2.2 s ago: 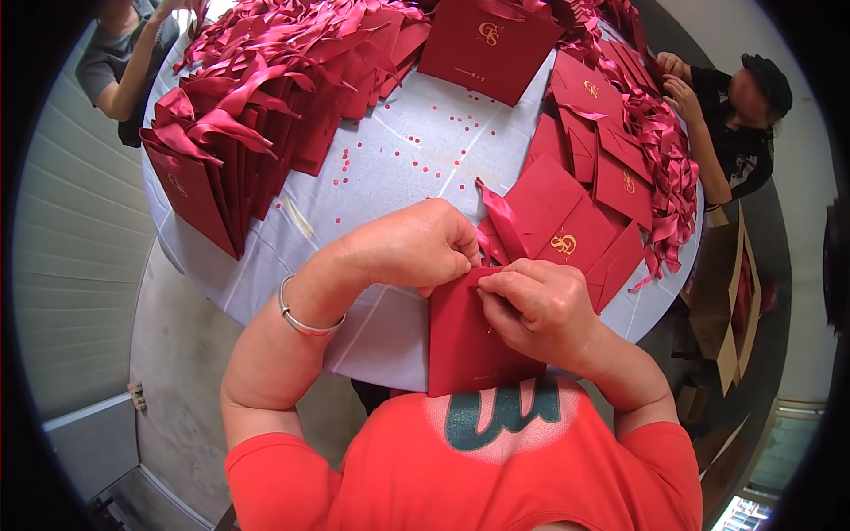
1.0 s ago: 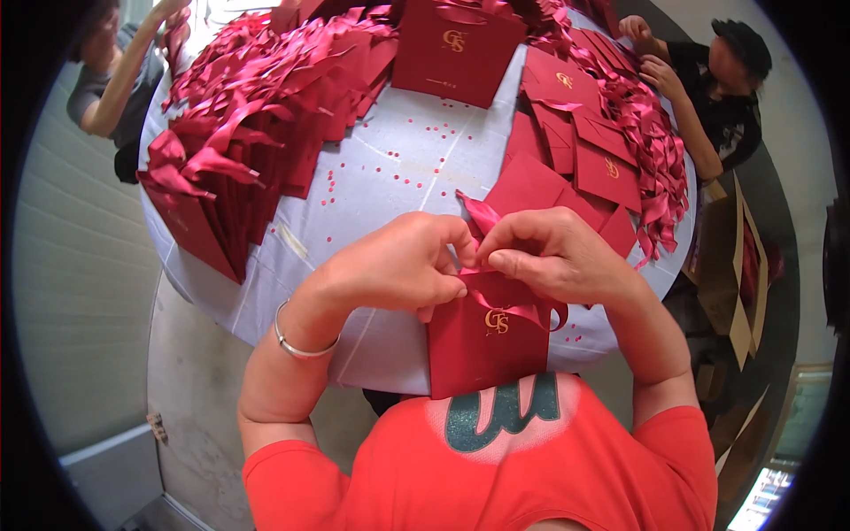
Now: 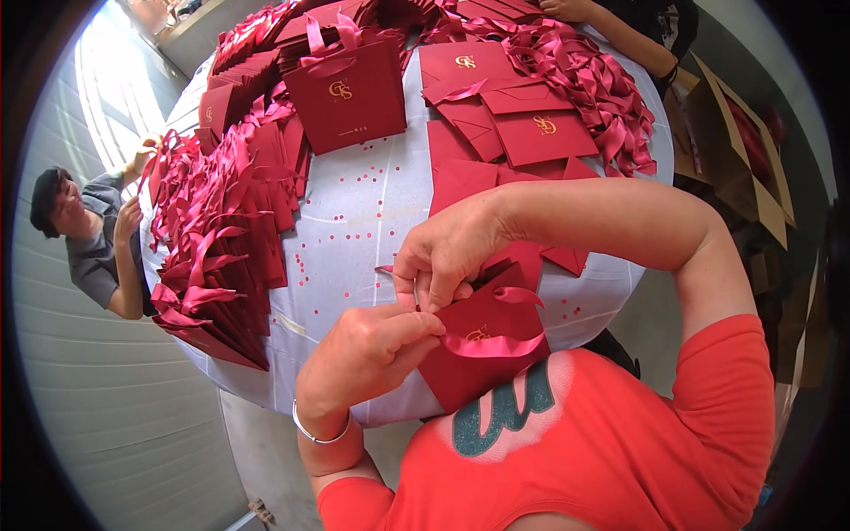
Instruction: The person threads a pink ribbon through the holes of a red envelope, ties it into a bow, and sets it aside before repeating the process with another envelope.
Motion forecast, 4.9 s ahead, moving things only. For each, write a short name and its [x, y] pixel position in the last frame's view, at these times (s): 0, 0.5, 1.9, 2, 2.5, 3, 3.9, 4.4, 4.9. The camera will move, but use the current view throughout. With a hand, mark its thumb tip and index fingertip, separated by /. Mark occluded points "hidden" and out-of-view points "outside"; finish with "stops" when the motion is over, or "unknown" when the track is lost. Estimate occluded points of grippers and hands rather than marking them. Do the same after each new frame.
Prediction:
red paper gift bag with gold logo: [483, 345] [482, 342] [481, 334] [475, 333] [460, 308] [346, 103] stops
red paper gift bag with gold logo: [515, 255] [515, 255] [515, 255] [515, 255] [515, 255] [515, 255] [482, 251] [454, 250] [419, 218]
pink satin ribbon: [498, 345] [498, 343] [430, 276] [440, 292] [425, 267] [339, 63] [326, 81] stops
left hand: [435, 348]/[437, 331] [438, 354]/[429, 329] [422, 332]/[419, 318] [405, 312]/[392, 292] [362, 256]/[365, 270] [346, 223]/[344, 232] [414, 246]/[395, 232] [424, 261]/[364, 217] [389, 253]/[323, 228]
right hand: [441, 317]/[419, 316] [434, 311]/[418, 311] [414, 194]/[418, 186] [442, 201]/[449, 190] [476, 237]/[479, 226] [371, 67]/[375, 59] [476, 235]/[473, 175] [468, 206]/[462, 171] [457, 256]/[450, 181]

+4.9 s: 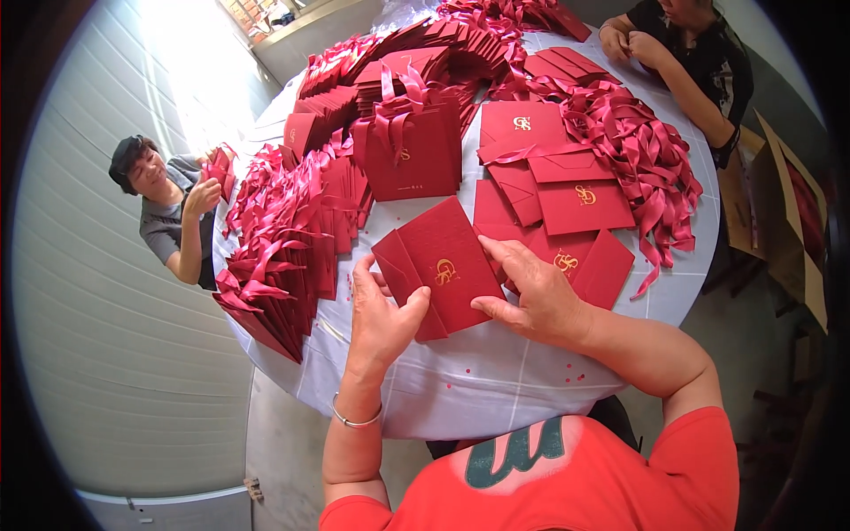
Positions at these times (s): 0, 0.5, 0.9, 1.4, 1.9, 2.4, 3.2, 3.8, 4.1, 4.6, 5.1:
red paper gift bag with gold logo: [438, 269] [448, 278] [462, 301] [499, 363] [494, 366] [491, 356] [497, 367] [498, 368] [499, 369] [497, 371] [507, 383]
pink satin ribbon: [651, 272] [651, 272] [651, 272] [651, 272] [651, 272] [653, 251] [609, 264] [599, 268] [599, 270] [602, 274] [547, 339]
left hand: [424, 291]/[374, 257] [425, 312]/[383, 274] [438, 340]/[386, 290] [480, 329]/[488, 308] [479, 322]/[481, 309] [484, 312]/[471, 311] [495, 328]/[510, 322] [492, 328]/[509, 325] [493, 328]/[509, 324] [495, 327]/[506, 321] [511, 338]/[495, 329]
right hand: [478, 306]/[482, 239] [490, 294]/[481, 244] [492, 305]/[484, 277] [486, 342]/[490, 317] [628, 258]/[630, 246] [632, 299]/[632, 292] [529, 324]/[534, 313] [523, 329]/[515, 318] [520, 327]/[516, 315] [513, 326]/[517, 318] [510, 320]/[531, 315]

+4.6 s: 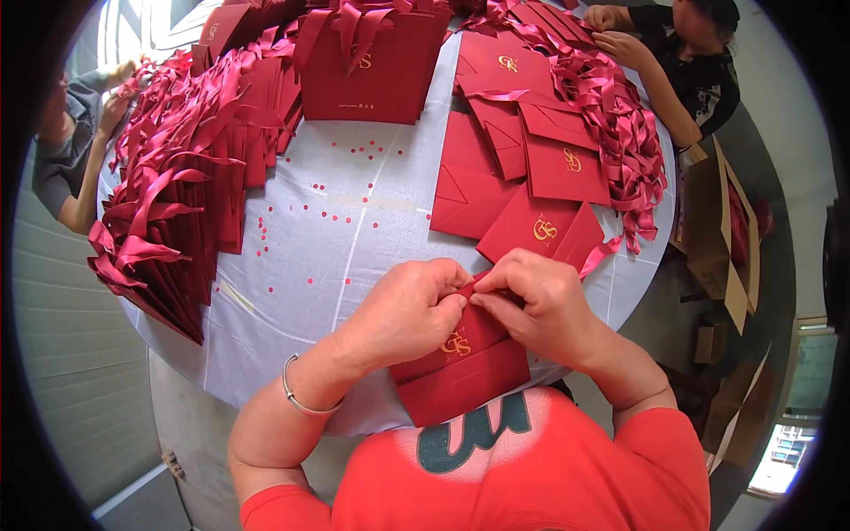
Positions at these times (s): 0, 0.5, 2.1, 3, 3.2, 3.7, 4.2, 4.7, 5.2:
red paper gift bag with gold logo: [458, 352] [480, 371] [465, 359] [458, 353] [454, 354] [450, 353] [447, 358] [441, 359] [439, 362]
pink satin ribbon: [598, 256] [533, 321] [521, 319] [533, 290] [533, 294] [519, 291] [450, 258] stops
left hand: [456, 298]/[465, 290] [486, 317]/[471, 308] [469, 302]/[457, 286] [448, 285]/[450, 267] [427, 290]/[434, 279] [393, 312]/[436, 291] [387, 309]/[411, 309] [388, 320]/[409, 318] [399, 315]/[410, 311]
right hand: [481, 300]/[489, 291] [485, 295]/[506, 289] [492, 231]/[496, 222] [638, 336]/[601, 243] [618, 297]/[606, 269] [584, 240]/[574, 217] [440, 311]/[430, 301] [438, 325]/[430, 316] [441, 331]/[432, 323]

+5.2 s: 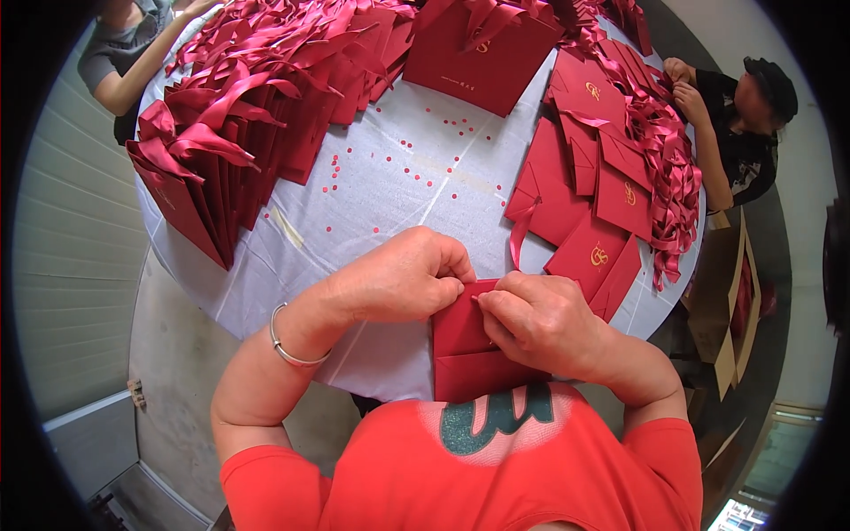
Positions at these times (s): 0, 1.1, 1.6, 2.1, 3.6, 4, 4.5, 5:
red paper gift bag with gold logo: [483, 342] [505, 345] [511, 345] [500, 341] [370, 352] [372, 345] [376, 348] [403, 303]
pink satin ribbon: [519, 246] [545, 304] [509, 321] [501, 292] [437, 288] [436, 291] [445, 289] [567, 440]
left hand: [455, 289]/[465, 287] [479, 316]/[482, 302] [467, 323]/[484, 304] [454, 310]/[467, 287] [366, 320]/[357, 255] [381, 307]/[363, 240] [412, 361]/[375, 268] [385, 389]/[391, 355]
right hand: [492, 313]/[490, 302] [474, 289]/[462, 275] [469, 266]/[464, 240] [533, 227]/[538, 219] [485, 279]/[481, 262] [492, 269]/[485, 264] [511, 248]/[507, 250] [610, 413]/[571, 400]

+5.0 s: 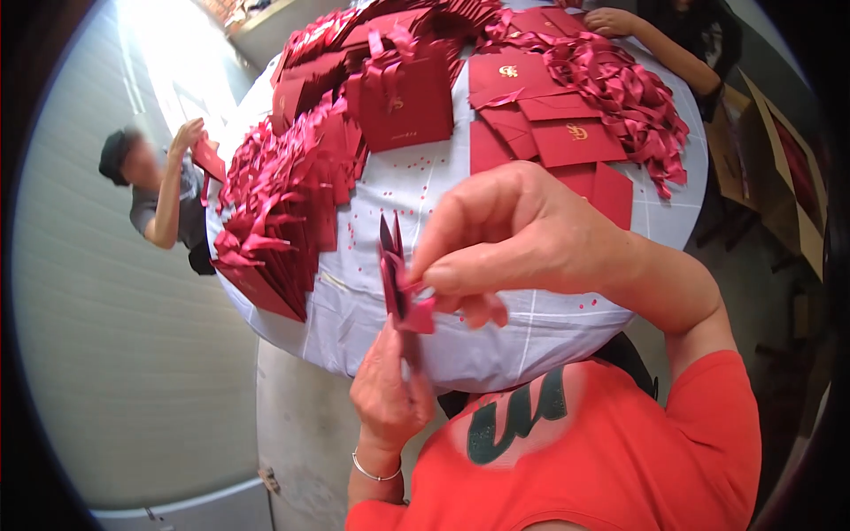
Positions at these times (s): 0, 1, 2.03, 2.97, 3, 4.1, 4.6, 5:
red paper gift bag with gold logo: [398, 292] [484, 280] [492, 288] [484, 293] [484, 293] [488, 300] stops
pink satin ribbon: [417, 308] [455, 197] [458, 203] [443, 196] [443, 196] [463, 213] [464, 215] [456, 217]
pink satin ribbon: hidden [643, 144] [563, 215] [503, 246] [503, 246] [524, 241] [502, 252] [578, 236]
left hand: [412, 362]/[395, 326] [472, 268]/[472, 243] [491, 260]/[479, 230] [483, 240]/[477, 206] [483, 241]/[478, 207] [481, 256]/[476, 243] [482, 257]/[476, 249] [481, 256]/[476, 251]
right hand: [430, 278]/[419, 283] [638, 166]/[635, 161] [579, 214]/[574, 204] [504, 242]/[504, 231] [504, 236]/[503, 229] [517, 245]/[513, 236] [514, 258]/[509, 249] [504, 263]/[508, 259]

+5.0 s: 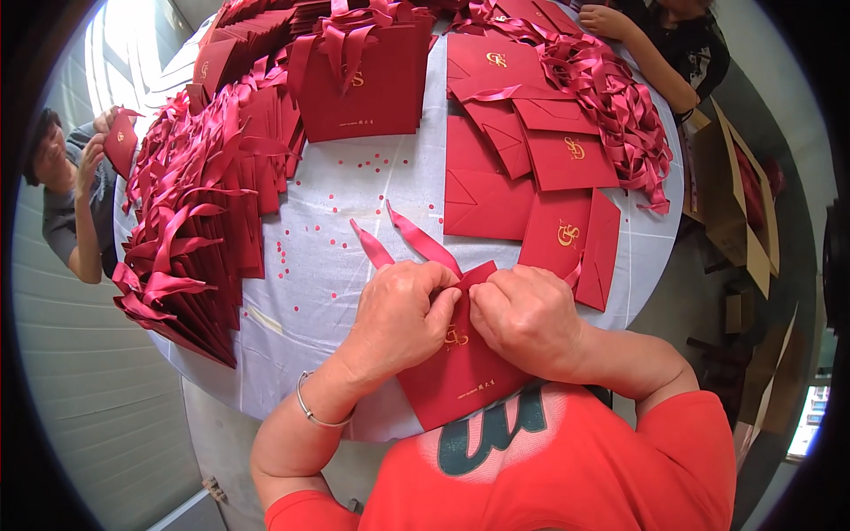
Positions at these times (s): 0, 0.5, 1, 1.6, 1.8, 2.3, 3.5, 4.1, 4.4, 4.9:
red paper gift bag with gold logo: [462, 352] [463, 359] [478, 370] [470, 366] [470, 368] [469, 366] [468, 366] [466, 364] [467, 366] [457, 360]
pink satin ribbon: [420, 240] [423, 246] [445, 257] [436, 250] [434, 251] [383, 264] [384, 264] [375, 264] [375, 264] [402, 293]
pink satin ribbon: [571, 276] [476, 294] [531, 324] [518, 337] [514, 332] [529, 319] [515, 322] [509, 320] [520, 304] [505, 318]
left hand: [452, 292]/[445, 284] [457, 301]/[449, 291] [477, 322]/[472, 315] [471, 314]/[462, 306] [474, 317]/[466, 311] [472, 309]/[460, 304] [471, 306]/[459, 298] [472, 300]/[455, 296] [472, 298]/[457, 296] [396, 288]/[411, 279]
right hand: [479, 301]/[487, 299] [482, 298]/[486, 282] [482, 285]/[501, 279] [470, 295]/[479, 295] [445, 217]/[450, 223] [456, 210]/[458, 207] [426, 230]/[441, 215] [548, 355]/[543, 336] [608, 344]/[581, 274] [490, 310]/[480, 292]

